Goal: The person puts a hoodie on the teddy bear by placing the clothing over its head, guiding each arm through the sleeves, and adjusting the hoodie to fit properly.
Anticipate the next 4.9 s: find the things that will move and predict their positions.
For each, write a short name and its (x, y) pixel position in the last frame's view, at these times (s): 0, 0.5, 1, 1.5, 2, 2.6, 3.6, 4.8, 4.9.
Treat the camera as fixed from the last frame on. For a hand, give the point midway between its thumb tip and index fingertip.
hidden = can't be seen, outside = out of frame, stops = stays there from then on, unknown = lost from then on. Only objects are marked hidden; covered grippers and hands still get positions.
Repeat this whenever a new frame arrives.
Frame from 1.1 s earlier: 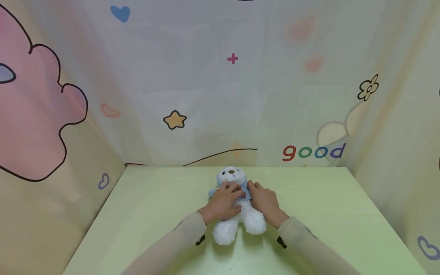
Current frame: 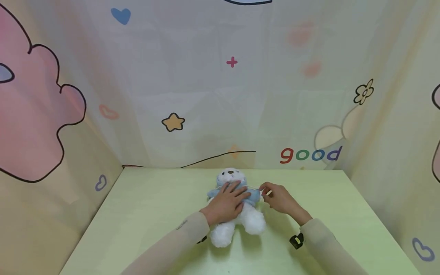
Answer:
left hand: (248, 194) (246, 194) (245, 194) (247, 195) (244, 197) (245, 195) (244, 195) (219, 192) (216, 194)
right hand: (259, 190) (254, 189) (252, 190) (254, 193) (256, 188) (253, 190) (257, 189) (244, 194) (243, 194)

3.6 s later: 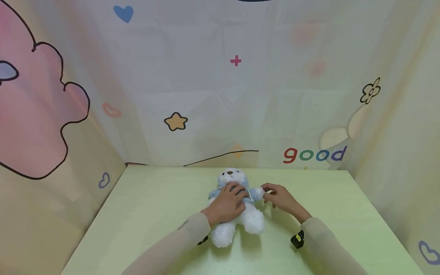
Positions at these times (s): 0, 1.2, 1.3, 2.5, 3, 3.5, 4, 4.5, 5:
left hand: (246, 195) (222, 191) (219, 193) (224, 197) (224, 195) (223, 196) (224, 193) stops
right hand: (259, 189) (247, 194) (246, 193) (235, 199) (235, 199) (235, 201) stops

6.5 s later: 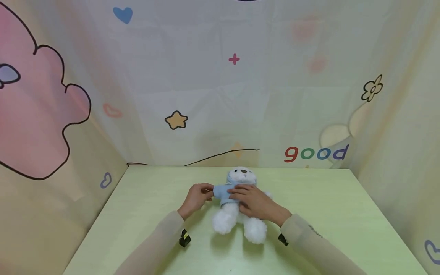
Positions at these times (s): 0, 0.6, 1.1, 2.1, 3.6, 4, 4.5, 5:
light blue toy hoodie: (232, 193) (233, 194) (232, 194) (232, 195) (239, 192) (239, 191) (238, 191) (244, 187)
left hand: (218, 188) (222, 186) (219, 186) (218, 190) (233, 199) (233, 199) (230, 196) (236, 193)
right hand: (236, 196) (233, 195) (235, 196) (232, 197) (253, 195) (250, 197) (262, 185) (260, 175)

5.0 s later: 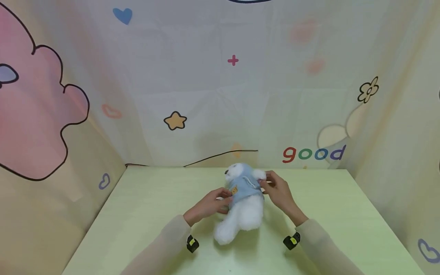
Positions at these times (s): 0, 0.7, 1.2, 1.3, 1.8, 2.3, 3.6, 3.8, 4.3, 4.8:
white teddy bear: (243, 202) (233, 197) (236, 202) (238, 202) (237, 202) (238, 203) (235, 208) stops
light blue toy hoodie: (243, 187) (233, 178) (234, 183) (236, 183) (236, 184) (237, 185) (234, 194) stops
left hand: (234, 193) (222, 188) (226, 196) (224, 199) (226, 165) (233, 168) (230, 180) (231, 178) (229, 181) (228, 181)
right hand: (258, 176) (254, 179) (252, 188) (254, 189) (248, 165) (241, 168) (240, 180) (238, 176) (241, 179) (242, 179)

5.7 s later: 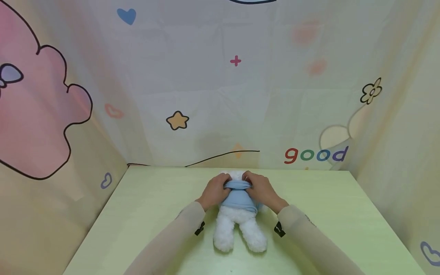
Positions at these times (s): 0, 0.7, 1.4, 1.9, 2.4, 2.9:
white teddy bear: (239, 209) (241, 209) (239, 208) (233, 199) (244, 197) (241, 198)
light blue toy hoodie: (239, 196) (240, 194) (237, 192) (237, 183) (245, 186) (240, 188)
left hand: (232, 183) (231, 181) (218, 189) (230, 168) (229, 188) (226, 193)
right hand: (245, 181) (249, 180) (248, 190) (246, 183) (256, 182) (260, 182)

